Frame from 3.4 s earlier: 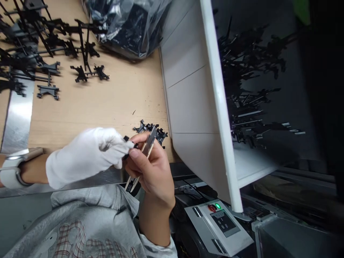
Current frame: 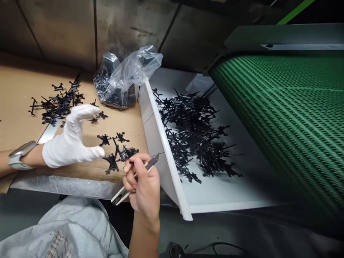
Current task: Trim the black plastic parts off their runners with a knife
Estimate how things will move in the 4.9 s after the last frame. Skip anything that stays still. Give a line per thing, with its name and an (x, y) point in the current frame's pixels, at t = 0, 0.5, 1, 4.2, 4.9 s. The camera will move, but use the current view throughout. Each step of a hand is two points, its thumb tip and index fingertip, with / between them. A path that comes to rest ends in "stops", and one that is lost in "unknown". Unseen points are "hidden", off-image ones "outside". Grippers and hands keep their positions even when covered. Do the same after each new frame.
utility knife: (137, 179) (118, 173) (130, 164) (129, 170) (119, 177)
black plastic runner: (114, 149) (103, 141) (100, 153) hidden (99, 152)
left hand: (104, 144)/(95, 109) (107, 153)/(104, 166) (105, 164)/(85, 179) unknown
right hand: (135, 153)/(128, 161) (103, 164)/(105, 168) (129, 161)/(118, 151) (125, 170)/(122, 156) (115, 158)/(110, 156)

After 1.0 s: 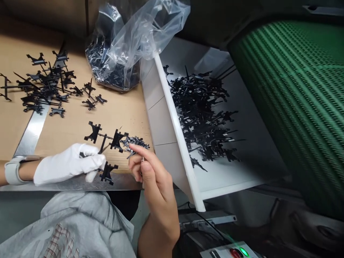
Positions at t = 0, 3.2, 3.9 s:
utility knife: (143, 162) (147, 173) (131, 178)
right hand: (142, 158)/(126, 145) (142, 175)/(135, 155) (125, 156)/(117, 152)

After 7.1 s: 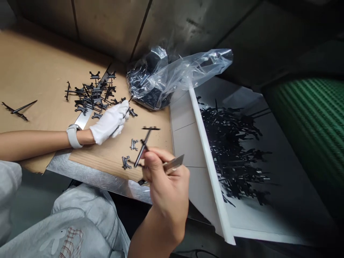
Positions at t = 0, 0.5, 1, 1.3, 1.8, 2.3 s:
utility knife: (164, 169) (43, 109) (124, 102) (135, 103) (159, 106) hidden
black plastic runner: (144, 145) outside (18, 106) stops
black plastic runner: (126, 109) (126, 109) (121, 109) (127, 110) (149, 114) (124, 118)
left hand: (131, 111)/(133, 115) (137, 131)/(138, 129) (135, 136)/(133, 131) (133, 138)/(129, 137) (134, 117)/(126, 128) (124, 90)/(126, 104)
right hand: (143, 145)/(134, 157) (1, 66)/outside (128, 104)/(124, 103) (136, 106)/(128, 108) (162, 111)/(149, 112) (141, 121)/(127, 120)

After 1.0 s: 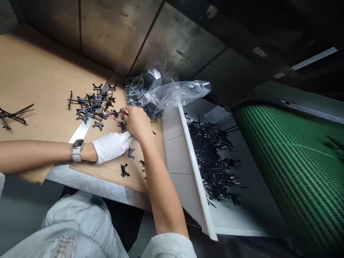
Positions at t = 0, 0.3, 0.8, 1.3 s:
utility knife: (125, 112) (135, 114) (158, 119) hidden
black plastic runner: (121, 118) (128, 120) (149, 126) (126, 128)
left hand: (134, 144)/(132, 139) (133, 147)/(128, 145) (136, 128)/(128, 138) (128, 103)/(129, 116)
right hand: (128, 114)/(125, 113) (136, 117)/(128, 118) (161, 124)/(149, 124) (142, 133)/(129, 130)

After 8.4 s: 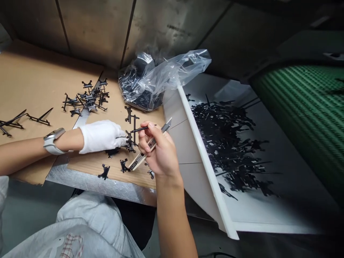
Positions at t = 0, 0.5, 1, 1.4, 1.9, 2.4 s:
utility knife: (150, 145) (152, 145) (151, 142) (148, 143) (129, 137) (128, 144)
black plastic runner: (135, 130) (139, 130) (139, 128) (141, 127) (118, 115) (123, 121)
left hand: (124, 140)/(115, 143) (116, 138)/(110, 133) (123, 137)/(115, 139) (133, 131)/(133, 126) (116, 98)/(121, 119) unknown
right hand: (147, 118)/(140, 126) (147, 114)/(142, 124) (147, 113)/(144, 122) (146, 112)/(145, 121) (131, 104)/(126, 117) (137, 106)/(128, 126)

